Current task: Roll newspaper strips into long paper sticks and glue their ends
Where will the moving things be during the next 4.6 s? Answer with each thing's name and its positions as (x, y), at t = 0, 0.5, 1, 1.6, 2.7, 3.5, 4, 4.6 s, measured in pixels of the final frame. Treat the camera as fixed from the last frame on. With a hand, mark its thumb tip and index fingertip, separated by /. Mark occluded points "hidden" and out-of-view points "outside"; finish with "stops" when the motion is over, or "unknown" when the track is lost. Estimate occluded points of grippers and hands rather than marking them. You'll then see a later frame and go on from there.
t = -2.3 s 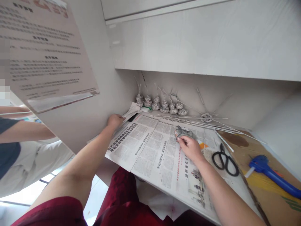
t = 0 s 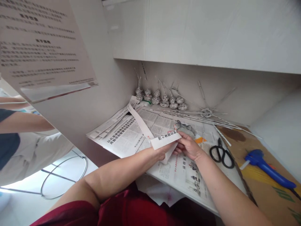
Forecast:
long newspaper strip with red print: (167, 142) (159, 154) (143, 170) (147, 170) (156, 162) (157, 160) (157, 161) (155, 163)
newspaper strip with small red mark: (142, 123) (142, 123) (142, 123) (142, 123) (134, 116) (134, 117) (137, 115) (137, 115)
left hand: (180, 137)/(182, 143) (140, 176)/(138, 182) (86, 211)/(94, 204) (147, 152)/(153, 145) (144, 113)/(146, 109) (143, 113)/(145, 110) (172, 121)/(173, 121) (179, 138)/(179, 132)
right hand: (176, 138)/(173, 135) (185, 127)/(179, 129) (180, 129)/(175, 132) (177, 132)/(173, 135) (178, 131)/(173, 134) (178, 131)/(173, 135) (179, 131)/(173, 135) (176, 133)/(171, 136)

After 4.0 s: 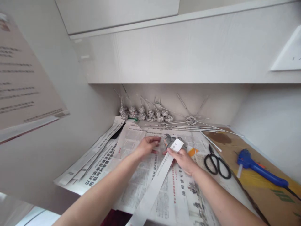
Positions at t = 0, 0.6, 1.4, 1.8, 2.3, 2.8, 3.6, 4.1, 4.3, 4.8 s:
long newspaper strip with red print: (150, 195) (149, 199) (146, 196) (146, 197) (148, 194) (146, 198) (146, 200) (146, 201) stops
crumpled gray cloth: (173, 140) (173, 140) (174, 143) (175, 148) (170, 145) (171, 147) (176, 148) (174, 149) (174, 148) (173, 146)
left hand: (159, 139)/(161, 138) (170, 158)/(169, 149) (166, 149)/(169, 151) (168, 150)/(170, 152) (162, 142)/(164, 143) (164, 145)/(166, 145) (164, 146)/(167, 147) (164, 146)/(167, 147) (165, 146)/(167, 147) (165, 146)/(169, 149)
right hand: (168, 149)/(164, 153) (166, 152)/(162, 156) (175, 148)/(173, 142) (175, 144)/(176, 149) (175, 144)/(173, 144) (173, 149)/(171, 143) (179, 142)/(182, 141) (177, 144)/(176, 145) (171, 151)/(171, 145) (176, 142)/(177, 146)

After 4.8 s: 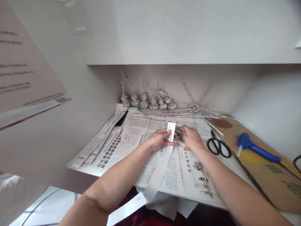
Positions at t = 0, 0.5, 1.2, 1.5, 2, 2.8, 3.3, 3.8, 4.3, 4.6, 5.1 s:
crumpled gray cloth: (179, 132) (180, 132) (186, 137) (184, 136) (180, 132) (181, 133) (183, 131) (183, 128) stops
left hand: (172, 131)/(176, 134) (173, 132)/(176, 133) (176, 138)/(180, 139) (175, 136)/(178, 137) (170, 130)/(172, 131) (171, 131)/(174, 132) (172, 131)/(174, 132) (174, 132)/(177, 132) (177, 134)/(179, 137) stops
right hand: (182, 128)/(182, 131) (182, 130)/(183, 132) (184, 127)/(186, 136) (183, 133)/(184, 133) (184, 128)/(182, 125) (183, 126)/(184, 130) (183, 128)/(184, 122) (182, 128)/(178, 130) (177, 133)/(175, 133) (181, 129)/(176, 127) (177, 134)/(173, 134)

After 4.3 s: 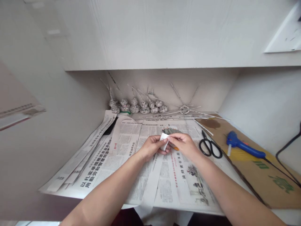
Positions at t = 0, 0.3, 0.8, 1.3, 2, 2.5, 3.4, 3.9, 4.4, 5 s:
left hand: (168, 139)/(170, 142) (166, 137)/(168, 141) (167, 139)/(168, 143) (168, 140)/(169, 145) (169, 141)/(170, 145) (170, 143)/(170, 145) (171, 144)/(169, 147) (171, 145)/(171, 146) (173, 147)/(172, 148) (172, 145)/(170, 148)
right hand: (168, 138)/(166, 138) (171, 134)/(167, 132) (167, 139)/(164, 139) (167, 140)/(164, 139) (169, 138)/(167, 140) (168, 137)/(167, 139) (168, 138)/(166, 140) (169, 137)/(168, 139) (167, 136)/(171, 141) (168, 138)/(167, 140)

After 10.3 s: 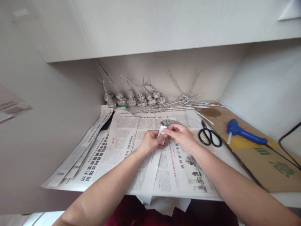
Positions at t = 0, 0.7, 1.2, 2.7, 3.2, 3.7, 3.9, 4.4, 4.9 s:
right hand: (164, 130)/(166, 132) (165, 129)/(166, 132) (164, 130)/(167, 133) (163, 131)/(165, 134) (166, 129)/(165, 132) (166, 129)/(167, 132) (174, 126)/(174, 122) (176, 124)/(174, 124) (164, 130)/(163, 133)

